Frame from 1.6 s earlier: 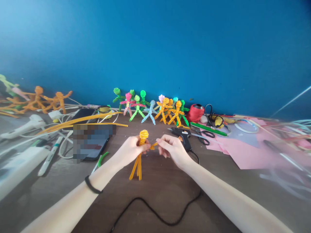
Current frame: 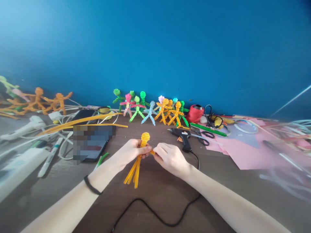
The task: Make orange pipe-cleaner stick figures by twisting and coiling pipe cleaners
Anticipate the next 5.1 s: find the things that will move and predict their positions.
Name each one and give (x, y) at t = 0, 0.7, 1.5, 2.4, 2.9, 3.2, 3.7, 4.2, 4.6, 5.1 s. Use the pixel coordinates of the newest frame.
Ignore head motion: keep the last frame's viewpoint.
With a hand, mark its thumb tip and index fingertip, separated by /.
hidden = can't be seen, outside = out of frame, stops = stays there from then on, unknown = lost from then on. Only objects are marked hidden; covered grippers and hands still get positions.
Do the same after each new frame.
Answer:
left hand: (154, 149)/(151, 152) (152, 146)/(149, 146) (152, 145)/(149, 146) (152, 145)/(149, 146) (152, 145)/(149, 147) (152, 144)/(150, 144) (153, 146)/(150, 146) (153, 150)/(151, 148) stops
right hand: (154, 153)/(157, 158) (151, 151)/(154, 152) (154, 149)/(154, 151) (154, 145)/(154, 151) (152, 147)/(155, 151) (156, 143)/(155, 150) (156, 148)/(159, 152) (157, 152)/(157, 155) stops

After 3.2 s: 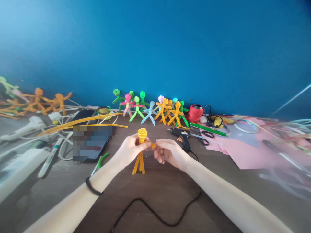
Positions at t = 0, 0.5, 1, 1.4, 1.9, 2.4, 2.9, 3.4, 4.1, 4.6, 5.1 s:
orange pipe-cleaner stick figure: (141, 150) (141, 150) (142, 152) (143, 152) (143, 152) (143, 152) (150, 150) (151, 151) (154, 152) stops
left hand: (152, 144)/(150, 144) (153, 146)/(150, 146) (153, 150)/(151, 148) (153, 151)/(151, 149) (155, 151)/(152, 149) (154, 148)/(151, 148) (155, 150)/(154, 141) (155, 147)/(154, 144) (154, 151)/(155, 150) (146, 145)/(149, 146) (147, 147)/(151, 147)
right hand: (156, 142)/(155, 150) (156, 148)/(159, 151) (157, 152)/(157, 155) (157, 153)/(156, 156) (156, 153)/(157, 157) (156, 150)/(157, 153) (159, 140)/(158, 148) (156, 143)/(158, 146) (154, 147)/(156, 146) (153, 147)/(156, 145) (153, 146)/(153, 145)

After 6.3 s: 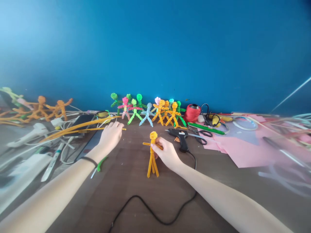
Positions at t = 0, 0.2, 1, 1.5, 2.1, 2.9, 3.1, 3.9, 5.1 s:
orange pipe-cleaner stick figure: (153, 152) (152, 152) (159, 141) (158, 144) (158, 147) stops
long orange pipe cleaner: (95, 129) (96, 128) (137, 125) (132, 130) (131, 131) stops
left hand: (121, 131)/(125, 130) (119, 129)/(122, 130) (154, 132)/(156, 137) (155, 140)/(151, 149) (156, 141)/(152, 150) (156, 143)/(157, 151) (156, 142)/(157, 151) (157, 144)/(160, 149) (157, 145)/(160, 147)
right hand: (151, 145)/(153, 147) (151, 146)/(152, 147) (162, 136)/(163, 137) (159, 137)/(159, 140) (158, 140)/(157, 140) (159, 140)/(159, 141) (159, 140)/(159, 142) (159, 142)/(159, 142) (160, 142)/(159, 142)

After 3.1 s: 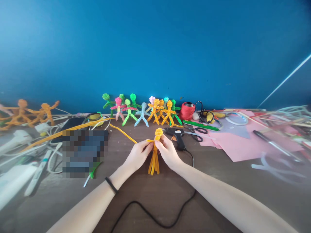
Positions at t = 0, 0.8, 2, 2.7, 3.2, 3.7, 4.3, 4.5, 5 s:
long orange pipe cleaner: (124, 133) (124, 134) (124, 134) (121, 139) (122, 140) (122, 141) (118, 144) (118, 145) (118, 142)
left hand: (153, 143)/(154, 152) (154, 145)/(157, 150) (154, 146)/(158, 148) (147, 145)/(147, 151) (150, 143)/(150, 149) (152, 145)/(151, 152) (149, 145)/(144, 152) (148, 145)/(143, 151) (147, 139)/(145, 144)
right hand: (155, 141)/(155, 142) (156, 143)/(156, 142) (156, 143)/(156, 143) (157, 142)/(157, 142) (157, 140)/(157, 140) (156, 140)/(157, 142) (155, 143)/(156, 144) (154, 145)/(155, 146) (152, 148)/(150, 148)

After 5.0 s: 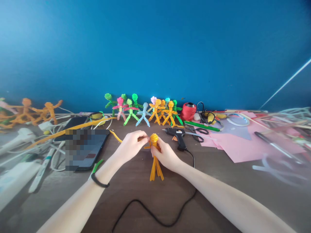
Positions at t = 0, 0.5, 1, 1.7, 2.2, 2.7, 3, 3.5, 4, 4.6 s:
orange pipe-cleaner stick figure: (155, 154) (158, 148) stops
long orange pipe cleaner: (121, 141) (124, 143) (121, 149) (121, 142) (122, 146) (117, 145) (121, 141) (113, 154) stops
left hand: (149, 138)/(147, 144) (155, 143)/(156, 150) (152, 148)/(152, 154) (149, 139)/(147, 147) (148, 150)/(150, 155) (144, 140)/(145, 143) (149, 139)/(149, 143) (152, 147)/(152, 152) (148, 144)/(147, 149) (150, 140)/(151, 144)
right hand: (153, 148)/(152, 147) (156, 141)/(158, 143) (157, 139)/(157, 142) (156, 144)/(159, 146) (157, 139)/(160, 143) (154, 143)/(157, 146) (155, 143)/(158, 146) (157, 138)/(160, 142) (155, 139)/(156, 144) (157, 142)/(160, 145)

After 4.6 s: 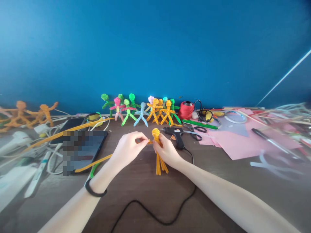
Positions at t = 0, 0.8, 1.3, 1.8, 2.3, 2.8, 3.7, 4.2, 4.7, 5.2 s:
left hand: (147, 140)/(148, 144) (150, 148)/(147, 151) (142, 142)/(143, 143) (145, 140)/(144, 141) (147, 140)/(147, 141) (149, 146)/(144, 143) (147, 142)/(146, 147) (149, 144)/(148, 151) (144, 144)/(146, 149) (143, 141)/(142, 146)
right hand: (154, 142)/(157, 145) (153, 139)/(155, 142) (152, 145)/(154, 148) (151, 142)/(153, 145) (151, 143)/(153, 146) (153, 140)/(154, 143) (150, 147)/(153, 149) (153, 140)/(155, 143) (154, 142)/(155, 144) (150, 149)/(152, 151)

